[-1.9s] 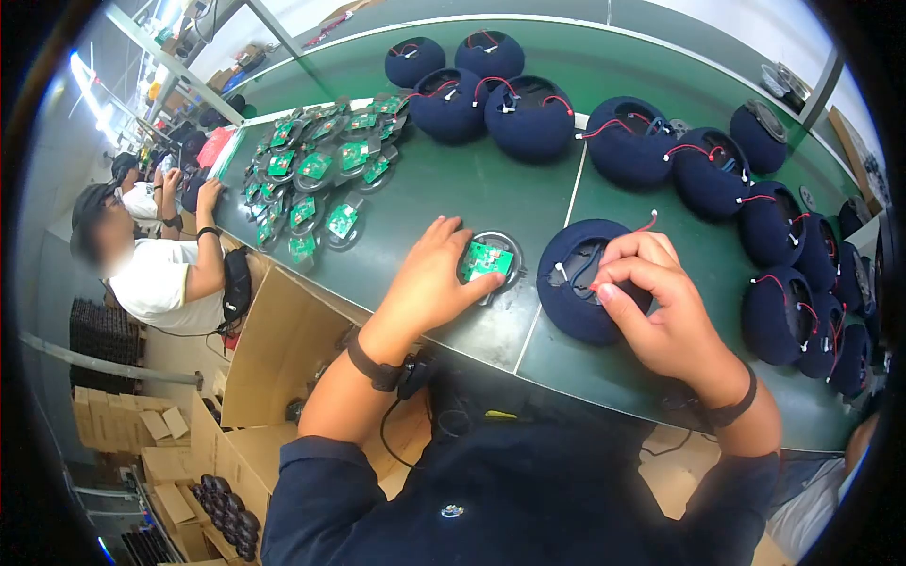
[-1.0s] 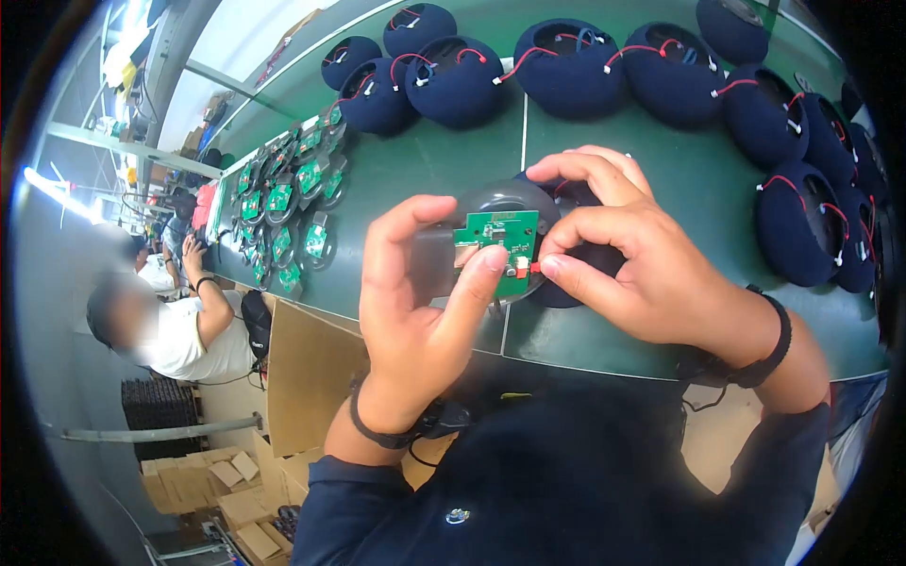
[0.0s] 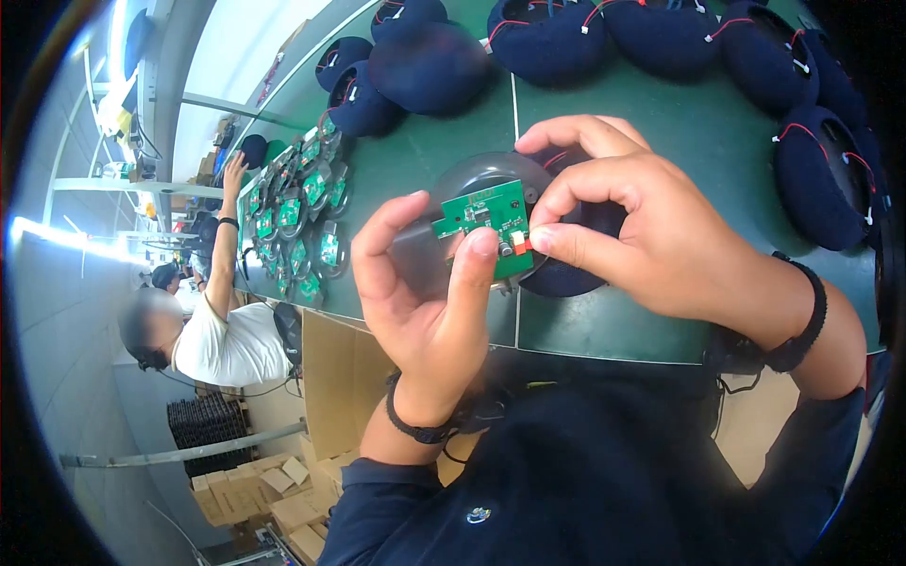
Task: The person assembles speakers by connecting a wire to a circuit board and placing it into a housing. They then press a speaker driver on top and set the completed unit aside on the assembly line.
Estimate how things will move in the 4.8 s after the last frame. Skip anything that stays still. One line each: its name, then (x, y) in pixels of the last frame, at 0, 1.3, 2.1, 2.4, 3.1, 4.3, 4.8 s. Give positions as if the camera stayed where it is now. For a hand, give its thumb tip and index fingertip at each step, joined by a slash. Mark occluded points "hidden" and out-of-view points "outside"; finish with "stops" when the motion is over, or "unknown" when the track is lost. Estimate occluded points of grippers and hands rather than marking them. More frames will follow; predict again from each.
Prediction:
round cover with green circuit board: (484, 226) (456, 237) (462, 239) (474, 233) (490, 227) (496, 225) (485, 214)
left hand: (487, 239)/(413, 195) (442, 242)/(398, 209) (447, 239)/(387, 205) (463, 242)/(406, 195) (475, 227)/(427, 169) (487, 223)/(450, 164) (464, 209)/(438, 159)
right hand: (554, 244)/(557, 231) (576, 153)/(567, 146) (554, 161)/(548, 158) (546, 252)/(541, 239) (559, 245)/(556, 235) (558, 244)/(563, 239) (548, 213)/(550, 209)

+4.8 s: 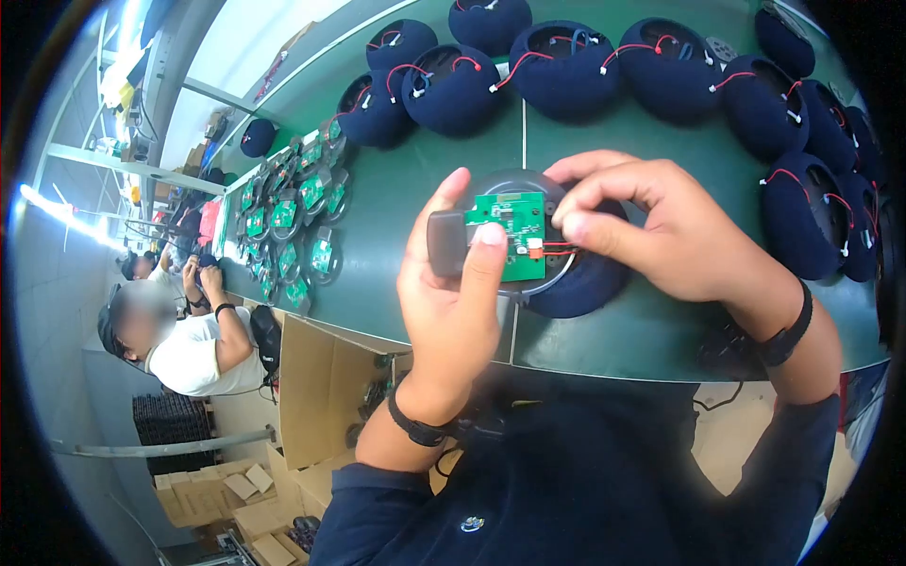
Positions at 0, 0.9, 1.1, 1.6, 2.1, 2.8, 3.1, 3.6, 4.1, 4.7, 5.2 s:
round cover with green circuit board: (510, 233) (499, 217) (469, 224) (540, 247) (530, 265) (539, 267) (523, 241) (514, 220) (497, 256) outside outside
navy round speaker housing: (573, 255) (573, 255) (573, 255) (573, 270) (579, 258) (590, 242) (567, 253) (567, 253) (559, 250) (613, 36) outside
small black disc: hidden hidden hidden (550, 235) (566, 237) (575, 231) (509, 211) (426, 190) (400, 102) (383, 44) (410, 71)
left hand: (496, 227)/(467, 177) (472, 207)/(460, 164) (447, 229)/(430, 185) (511, 278)/(532, 264) (525, 257)/(519, 211) (543, 229)/(535, 207) (450, 219)/(435, 205) (393, 231)/(391, 221) (324, 97)/(326, 93) (361, 45)/(357, 41) (378, 64)/(376, 64)
right hand: (571, 237)/(569, 234) (605, 123)/(600, 154) (603, 151)/(598, 166) (580, 309)/(545, 190) (556, 315)/(545, 182) (559, 292)/(544, 175) (563, 258)/(568, 151) (580, 240)/(562, 146) (545, 309)/(549, 207) (593, 42)/outside outside

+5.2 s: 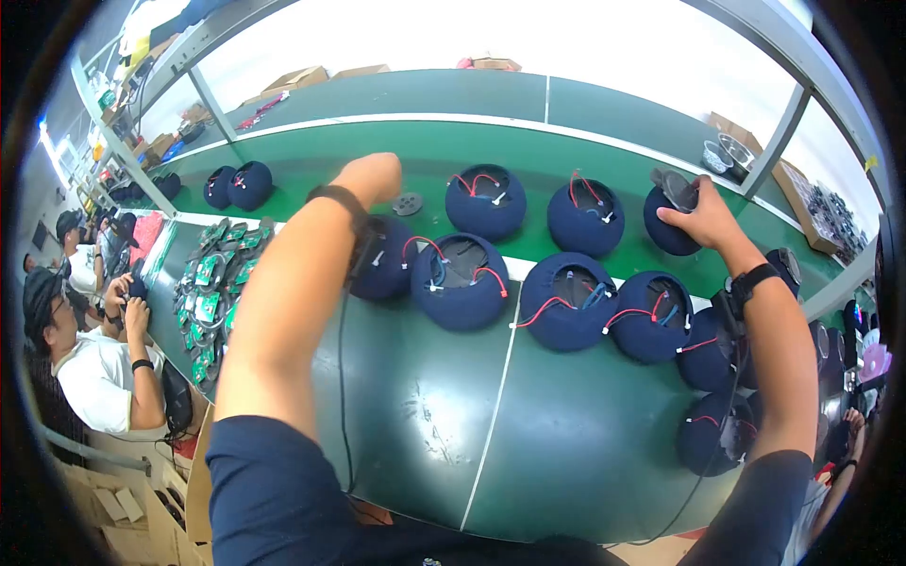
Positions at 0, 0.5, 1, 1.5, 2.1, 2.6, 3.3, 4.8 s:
round cover with green circuit board: (677, 188) (705, 214) (732, 242) stops
navy round speaker housing: (675, 219) (696, 245) stops
navy round speaker housing: (486, 201) (509, 206) (510, 205) (505, 182) (481, 320) (536, 469) (667, 435) (659, 407)
navy round speaker housing: (586, 216) (586, 216) (597, 219) (602, 216) (692, 204) (786, 495) (765, 514) (743, 510)
left hand: (389, 193)/(386, 189) (504, 232)/(498, 213) (488, 225)/(492, 194) (467, 192)/(469, 161) (413, 366)/(424, 296) (480, 503)/(502, 489) (627, 472)/(667, 449) (326, 254)/(309, 238)
right hand: (662, 214)/(695, 186) (648, 223)/(660, 181) (582, 250)/(595, 203) (586, 246)/(593, 198) (687, 204)/(688, 182) (767, 519)/(787, 481) (743, 530)/(765, 516) (613, 539)/(621, 517)

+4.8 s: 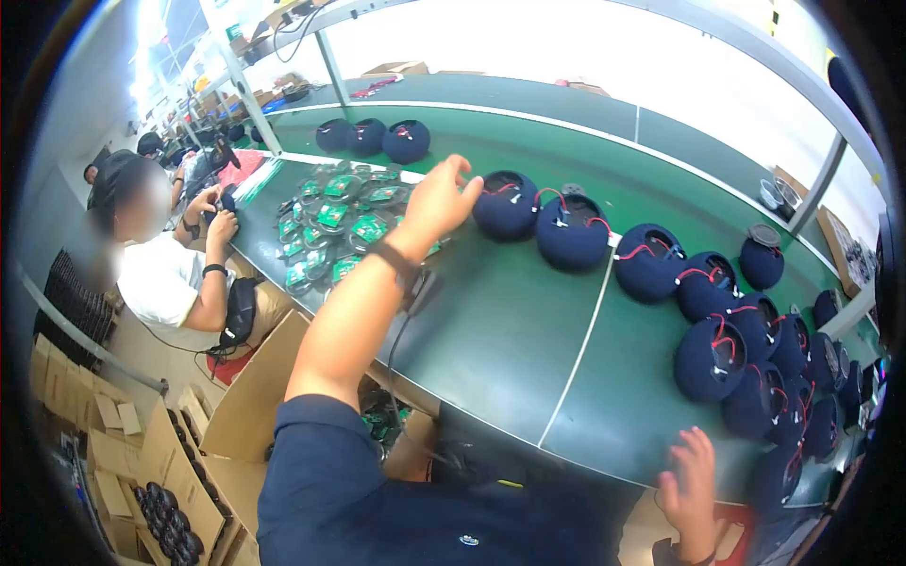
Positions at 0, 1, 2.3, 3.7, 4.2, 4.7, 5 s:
navy round speaker housing: (406, 140) (414, 140) (574, 381) (573, 377) (549, 373) (550, 361) (565, 347)
round cover with green circuit board: hidden hidden (399, 303) (473, 337) (451, 323) (515, 429) (518, 379)
left hand: (478, 183)/(463, 170) (422, 149)/(411, 131) (522, 349)/(523, 319) (479, 347)/(476, 313) (464, 316)/(453, 290) (504, 418)/(503, 401) (500, 363)/(497, 345)
right hand: (667, 476)/(677, 450) (622, 460)/(640, 418) (566, 433)/(606, 344) (593, 385)/(598, 365) (544, 390)/(553, 380) (546, 389)/(546, 370) (569, 377)/(565, 363)

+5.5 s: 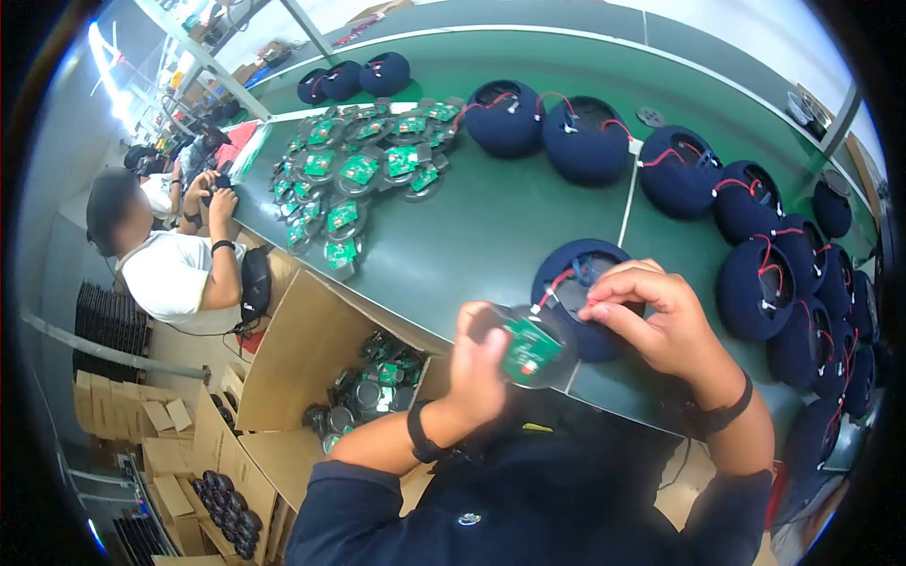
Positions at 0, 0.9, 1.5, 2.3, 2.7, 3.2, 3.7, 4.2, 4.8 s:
round cover with green circuit board: (529, 347) (549, 319) (550, 310) (552, 311) (553, 313) (555, 313) (575, 311) (571, 308) (562, 290)
left hand: (489, 327)/(495, 305) (541, 324)/(525, 279) (554, 308)/(534, 265) (564, 300)/(545, 258) (568, 305)/(549, 263) (569, 311)/(546, 262) (584, 306)/(570, 256) (572, 304)/(555, 260) (551, 282)/(534, 241)
right hand: (597, 308)/(590, 296) (609, 335)/(612, 323) (608, 340)/(613, 328) (609, 343)/(617, 330) (613, 340)/(620, 330) (615, 339)/(618, 328) (619, 337)/(624, 325) (608, 335)/(613, 323) (634, 316)/(633, 304)

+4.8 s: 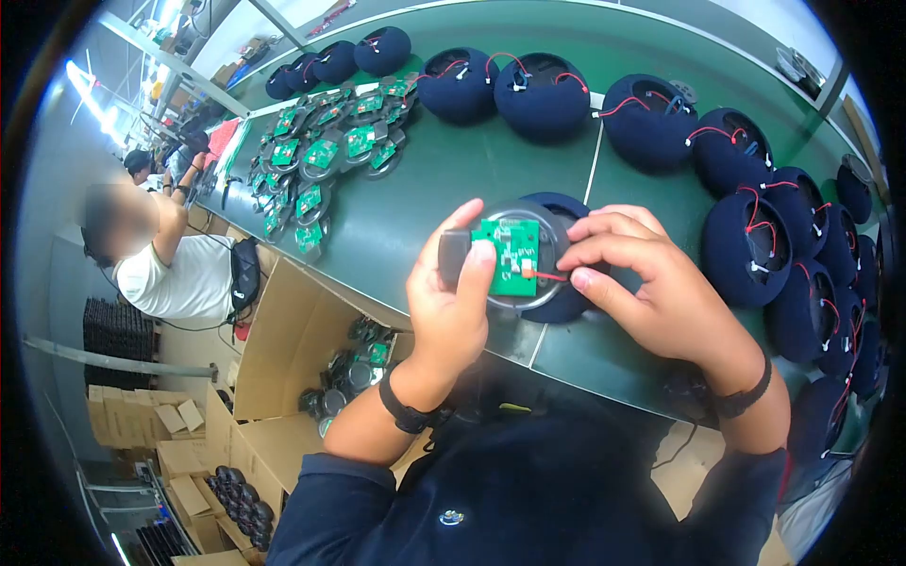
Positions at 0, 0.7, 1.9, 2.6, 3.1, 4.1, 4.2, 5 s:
round cover with green circuit board: (510, 256) (543, 353) (490, 279) (508, 270) (510, 262) (483, 237) (482, 237) (540, 288)
left hand: (485, 247)/(472, 205) (535, 374)/(526, 344) (471, 278)/(461, 239) (500, 277)/(477, 220) (502, 262)/(478, 210) (464, 260)/(457, 206) (466, 261)/(474, 208) (516, 357)/(524, 276)
right hand: (582, 281)/(584, 267) (544, 272)/(537, 252) (551, 283)/(538, 268) (569, 284)/(569, 277) (563, 284)/(562, 276) (592, 204)/(584, 183) (611, 177)/(595, 168) (561, 341)/(535, 229)

